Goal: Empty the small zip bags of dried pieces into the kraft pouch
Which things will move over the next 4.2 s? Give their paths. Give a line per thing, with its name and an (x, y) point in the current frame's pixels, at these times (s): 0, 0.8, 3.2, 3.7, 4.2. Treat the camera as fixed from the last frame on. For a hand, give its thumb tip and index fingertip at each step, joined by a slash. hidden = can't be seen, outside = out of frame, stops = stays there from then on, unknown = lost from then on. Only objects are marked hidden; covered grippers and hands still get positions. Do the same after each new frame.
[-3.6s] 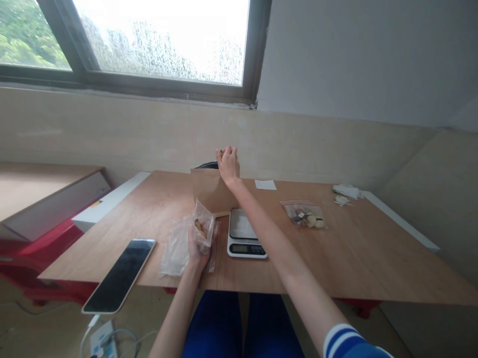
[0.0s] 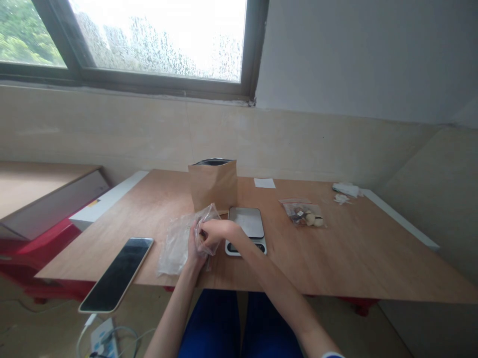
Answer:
bunch of tan and dark dried pieces: (202, 235) (200, 232) (200, 222) (212, 207) (208, 157)
right hand: (203, 250)/(204, 244) (203, 244)/(201, 236) (201, 230)/(196, 223) (214, 209)/(209, 203) (213, 155)/(202, 154)

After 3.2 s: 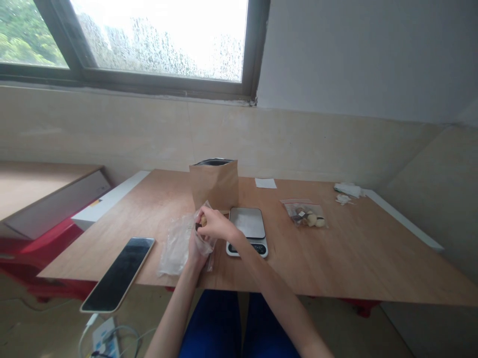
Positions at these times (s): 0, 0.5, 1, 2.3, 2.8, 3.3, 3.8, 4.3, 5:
clear zip bag with red seal: (205, 229) (208, 228) hidden (212, 232) (215, 233) (214, 234) (217, 234) (214, 236) (211, 229)
bunch of tan and dark dried pieces: (201, 222) (213, 207) (208, 156) hidden hidden hidden hidden hidden hidden
dark dried slice: hidden hidden hidden (203, 221) (205, 221) (205, 222) (211, 222) (216, 223) (234, 189)
right hand: (202, 230)/(197, 223) (215, 209)/(210, 203) (214, 155)/(203, 154) (220, 206)/(219, 205) (210, 230)/(208, 228) (208, 230)/(206, 223) (211, 229)/(213, 220) (215, 225)/(220, 220) (235, 187)/(241, 187)

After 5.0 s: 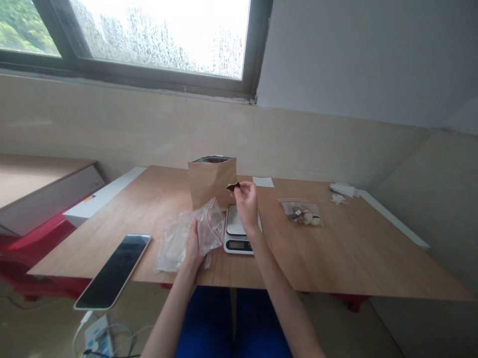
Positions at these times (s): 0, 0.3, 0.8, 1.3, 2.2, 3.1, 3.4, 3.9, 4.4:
clear zip bag with red seal: (209, 227) (210, 226) (209, 227) (216, 239) (189, 238) (188, 240) (182, 244) stops
zip bag of pale and dark dried slices: (303, 214) (303, 214) (303, 214) (303, 214) (303, 214) (304, 210) (306, 226) (257, 265) (242, 265)
dark dried slice: (233, 187) (218, 155) hidden hidden hidden hidden hidden hidden hidden
left hand: (198, 220)/(207, 216) (199, 220)/(207, 217) (200, 221)/(209, 219) (205, 220)/(207, 227) (177, 217)/(179, 223) (195, 231)/(195, 222) (228, 244)/(224, 225) (248, 248)/(241, 261) (237, 246)/(242, 253)
right hand: (235, 185)/(240, 185) (220, 155)/(219, 151) (216, 161)/(210, 158) (236, 216)/(232, 213) (303, 237)/(292, 241) (300, 220)/(299, 213) (317, 230)/(319, 231) (285, 236)/(289, 236) (237, 251)/(241, 264)

